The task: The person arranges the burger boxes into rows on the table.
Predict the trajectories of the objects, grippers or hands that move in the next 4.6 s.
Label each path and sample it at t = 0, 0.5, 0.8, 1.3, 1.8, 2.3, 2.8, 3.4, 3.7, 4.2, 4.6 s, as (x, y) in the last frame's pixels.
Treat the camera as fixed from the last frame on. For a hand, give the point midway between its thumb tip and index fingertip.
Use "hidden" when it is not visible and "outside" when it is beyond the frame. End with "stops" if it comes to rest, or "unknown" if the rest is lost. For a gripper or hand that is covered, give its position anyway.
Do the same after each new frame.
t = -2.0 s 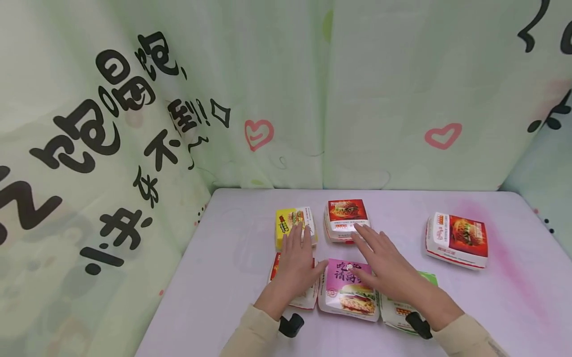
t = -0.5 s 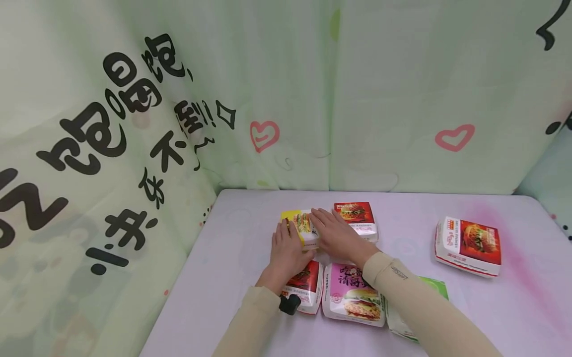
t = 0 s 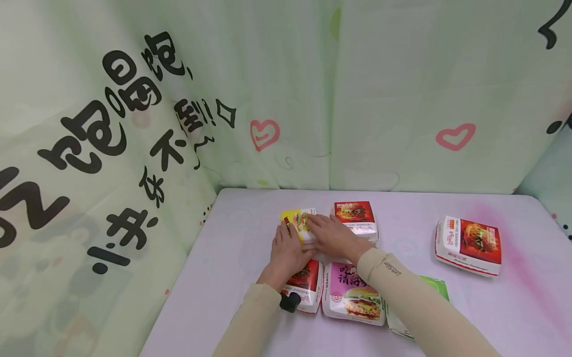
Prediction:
yellow burger box: (299, 229) (301, 228) (302, 228) (303, 227) (302, 227) (306, 231) (309, 237) (306, 232) (306, 232) (305, 237) (307, 238)
left hand: (310, 235) (310, 233) (310, 229) (311, 227) (310, 224) (313, 228) (314, 233) (309, 231) (309, 232) (309, 235) (314, 248)

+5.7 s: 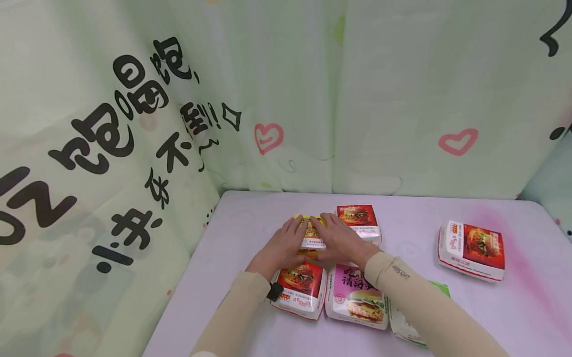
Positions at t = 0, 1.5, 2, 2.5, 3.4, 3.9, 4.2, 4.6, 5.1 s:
left hand: (316, 238) (310, 239) (320, 232) (334, 225) (361, 226) stops
right hand: (319, 235) (319, 240) (335, 227) (352, 224) (374, 231) (373, 231) (374, 231) (371, 229) (369, 230)

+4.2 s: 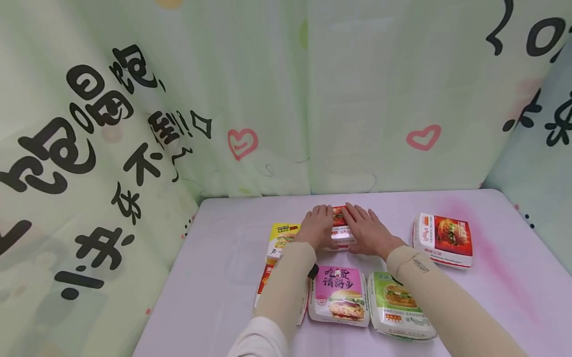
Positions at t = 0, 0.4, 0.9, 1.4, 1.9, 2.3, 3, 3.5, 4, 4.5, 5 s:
red and white burger box: (340, 227) (338, 226) (337, 228) (334, 232) (336, 237) (337, 241) (336, 244) stops
left hand: (342, 225) (341, 225) (342, 227) (338, 232) (341, 237) stops
right hand: (352, 228) (349, 227) (347, 228) (343, 233) (346, 238) (347, 240) (345, 242) (344, 243) (344, 238) (345, 238) (355, 232)

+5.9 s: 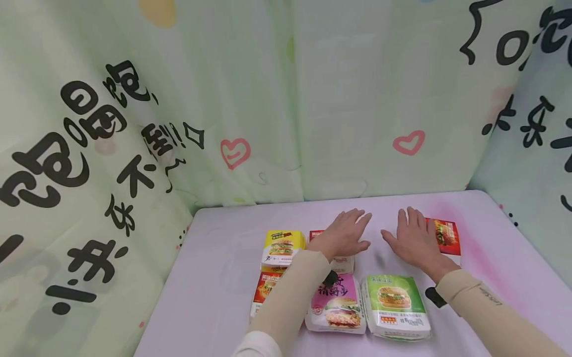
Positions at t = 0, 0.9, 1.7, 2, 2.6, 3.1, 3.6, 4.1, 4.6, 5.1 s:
red and white burger box: (435, 242) (431, 241) (428, 239) (428, 238) (412, 233) (398, 231) (383, 232) (379, 234) (380, 236) (384, 235)
left hand: (375, 228) (404, 233) (414, 241) (415, 242) (405, 237) (394, 232) (380, 225) (376, 228) (379, 230) (382, 233)
right hand: (397, 223) (421, 234) (428, 238) (429, 240) (418, 233) (405, 231) (389, 231) (385, 233) (386, 235) (392, 234)

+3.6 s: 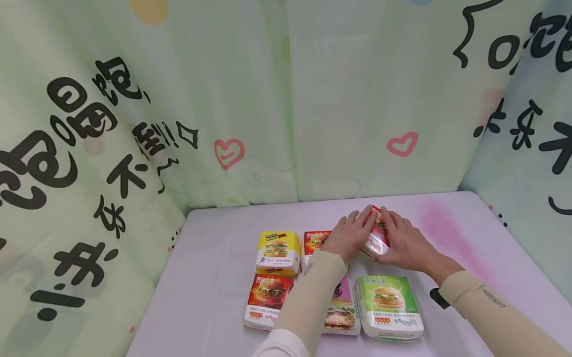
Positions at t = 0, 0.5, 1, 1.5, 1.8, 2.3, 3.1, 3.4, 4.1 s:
red and white burger box: (377, 233) (374, 235) (375, 237) (378, 235) (378, 238) (375, 244) (374, 247) stops
left hand: (374, 226) (370, 229) (373, 231) (376, 233) (376, 236) (371, 243) stops
right hand: (383, 232) (379, 233) (380, 236) (386, 235) (386, 238) (382, 244) stops

